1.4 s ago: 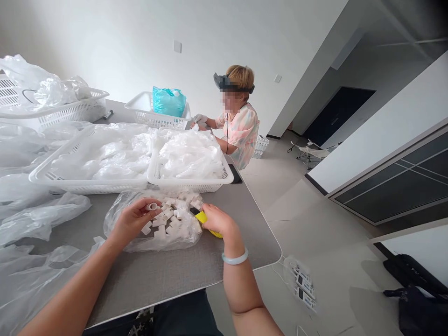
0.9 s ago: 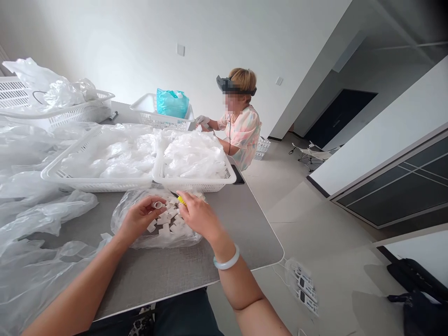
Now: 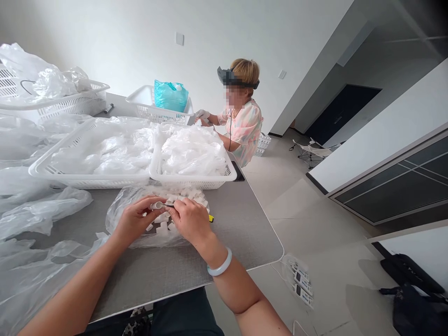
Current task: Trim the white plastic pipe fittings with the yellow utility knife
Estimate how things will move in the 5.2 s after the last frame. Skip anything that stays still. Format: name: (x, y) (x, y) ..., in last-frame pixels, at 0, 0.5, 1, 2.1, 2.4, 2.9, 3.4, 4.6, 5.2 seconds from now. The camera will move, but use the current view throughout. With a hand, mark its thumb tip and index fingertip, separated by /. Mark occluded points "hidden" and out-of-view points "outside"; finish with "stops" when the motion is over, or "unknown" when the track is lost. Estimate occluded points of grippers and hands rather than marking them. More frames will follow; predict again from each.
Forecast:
left hand: (166, 207)/(166, 203) (165, 208)/(167, 202) (165, 209)/(167, 203) (163, 210)/(167, 201) (158, 203)/(162, 203) (158, 206)/(161, 195) (159, 206)/(163, 197) (158, 207)/(158, 197) (158, 208)/(157, 198)
right hand: (164, 209)/(173, 213) (173, 209)/(170, 210) (158, 211)/(172, 216) (159, 210)/(172, 215) (157, 211)/(172, 215) (154, 213)/(172, 215) stops

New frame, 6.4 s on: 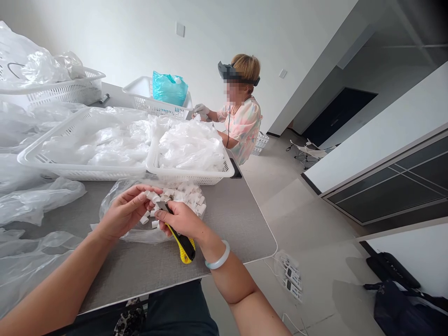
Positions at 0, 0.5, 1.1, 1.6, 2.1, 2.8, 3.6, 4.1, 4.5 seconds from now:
yellow utility knife: (178, 232) (175, 237) (172, 239) (173, 239) (173, 239) (175, 235) (173, 235) (174, 236) (173, 239)
left hand: (147, 196)/(152, 192) (148, 195)/(148, 195) (150, 195)/(149, 197) (155, 196)/(161, 184) (161, 199)/(164, 187) (159, 198)/(161, 189) (158, 199)/(157, 191) stops
right hand: (149, 214)/(159, 218) (143, 209)/(156, 218) (143, 205)/(155, 219) (147, 204)/(155, 217) (148, 206)/(154, 217) (149, 202)/(157, 214) (154, 204)/(156, 212) (146, 204)/(154, 216) (149, 205)/(153, 217)

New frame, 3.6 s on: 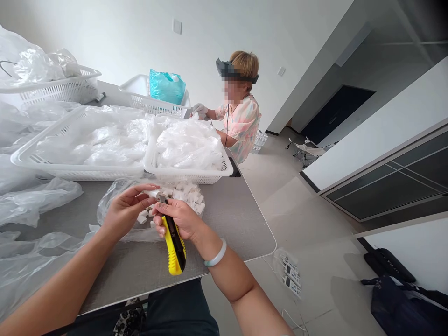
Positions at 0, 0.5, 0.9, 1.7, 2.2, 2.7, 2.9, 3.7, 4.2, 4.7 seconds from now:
yellow utility knife: (171, 235) (172, 236) (171, 239) (172, 239) (173, 236) (172, 242) (176, 243) (214, 209) (218, 211) (218, 211)
white plastic pipe fitting: (153, 193) (155, 194) (155, 193) (151, 196) (150, 196) (152, 197) (152, 198) (153, 197) (157, 202) (163, 202)
left hand: (156, 198)/(155, 190) (155, 198)/(159, 189) (155, 198)/(157, 192) (157, 200)/(153, 194) (157, 201)/(156, 195) (156, 199)/(155, 198) (157, 199)/(155, 201) (155, 202)/(154, 195) (158, 204)/(163, 200) (163, 204)/(167, 202)
right hand: (153, 204)/(155, 212) (145, 204)/(153, 216) (147, 205)/(151, 217) (150, 204)/(151, 215) (143, 203)/(151, 217) (145, 202)/(148, 218) (151, 202)/(150, 215) (198, 198)/(201, 202) (154, 203)/(151, 198) (171, 187)/(168, 195)

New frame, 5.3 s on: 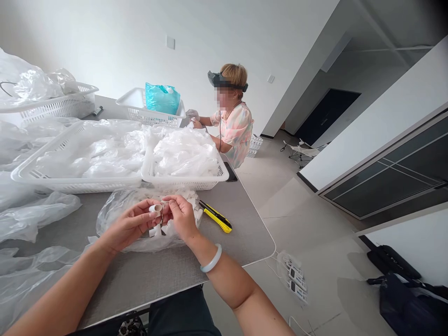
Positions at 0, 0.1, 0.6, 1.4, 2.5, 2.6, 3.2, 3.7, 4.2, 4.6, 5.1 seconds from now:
white plastic pipe fitting: (155, 209) (154, 208) (155, 207) (152, 204) (152, 199) (152, 199) (165, 206) (151, 209) (149, 202) (154, 207) (139, 201)
left hand: (158, 212)/(161, 209) (156, 212)/(158, 205) (157, 212)/(160, 202) (156, 207)/(153, 199) (150, 201)/(147, 196) (149, 199)/(148, 194) (158, 211)/(162, 197) (148, 206)/(158, 203) (154, 205)/(155, 201) (153, 210)/(159, 210) (146, 202)/(147, 199)
right hand: (168, 200)/(160, 203) (171, 204)/(160, 201) (162, 206)/(156, 202) (150, 222)/(142, 204) (142, 227)/(136, 230) (148, 225)/(146, 219) (166, 205)/(172, 202) (159, 208)/(162, 206) (165, 214)/(158, 221) (153, 226)/(147, 240) (170, 212)/(160, 215)

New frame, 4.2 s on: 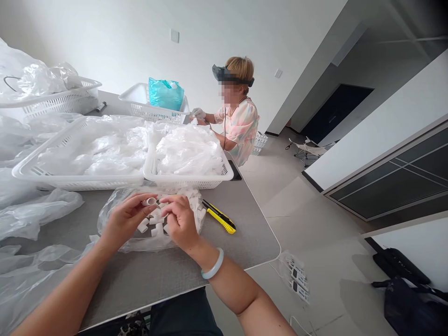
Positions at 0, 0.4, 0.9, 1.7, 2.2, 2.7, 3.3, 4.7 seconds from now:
white plastic pipe fitting: (150, 202) (156, 206) (141, 200) (155, 206) (139, 193) (152, 202) stops
left hand: (156, 205)/(158, 200) (155, 210)/(162, 209) (147, 201)/(149, 197) (158, 211)/(159, 208) (147, 197)/(143, 191) (151, 197)/(143, 204) (149, 199)/(141, 203) (155, 205)/(153, 197)
right hand: (167, 214)/(160, 221) (155, 226)/(149, 240) (172, 212)/(162, 215) (161, 217)/(145, 214) (164, 215)/(149, 215) (156, 223)/(146, 224) (153, 221)/(149, 220) (166, 206)/(158, 206)

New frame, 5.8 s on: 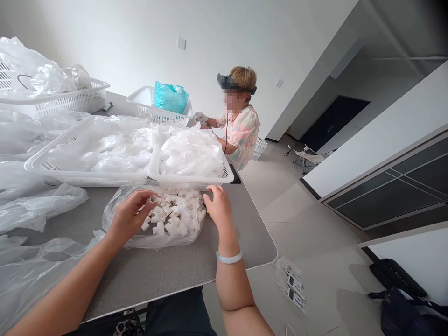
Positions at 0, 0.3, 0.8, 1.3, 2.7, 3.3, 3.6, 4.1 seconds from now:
yellow utility knife: (218, 218) (218, 218) (206, 201) (186, 208) (186, 210) stops
right hand: (205, 197)/(202, 191) (211, 216)/(203, 212) (198, 195)/(191, 180) (174, 208)/(166, 199) (160, 205)/(171, 212) (153, 209)/(171, 213) stops

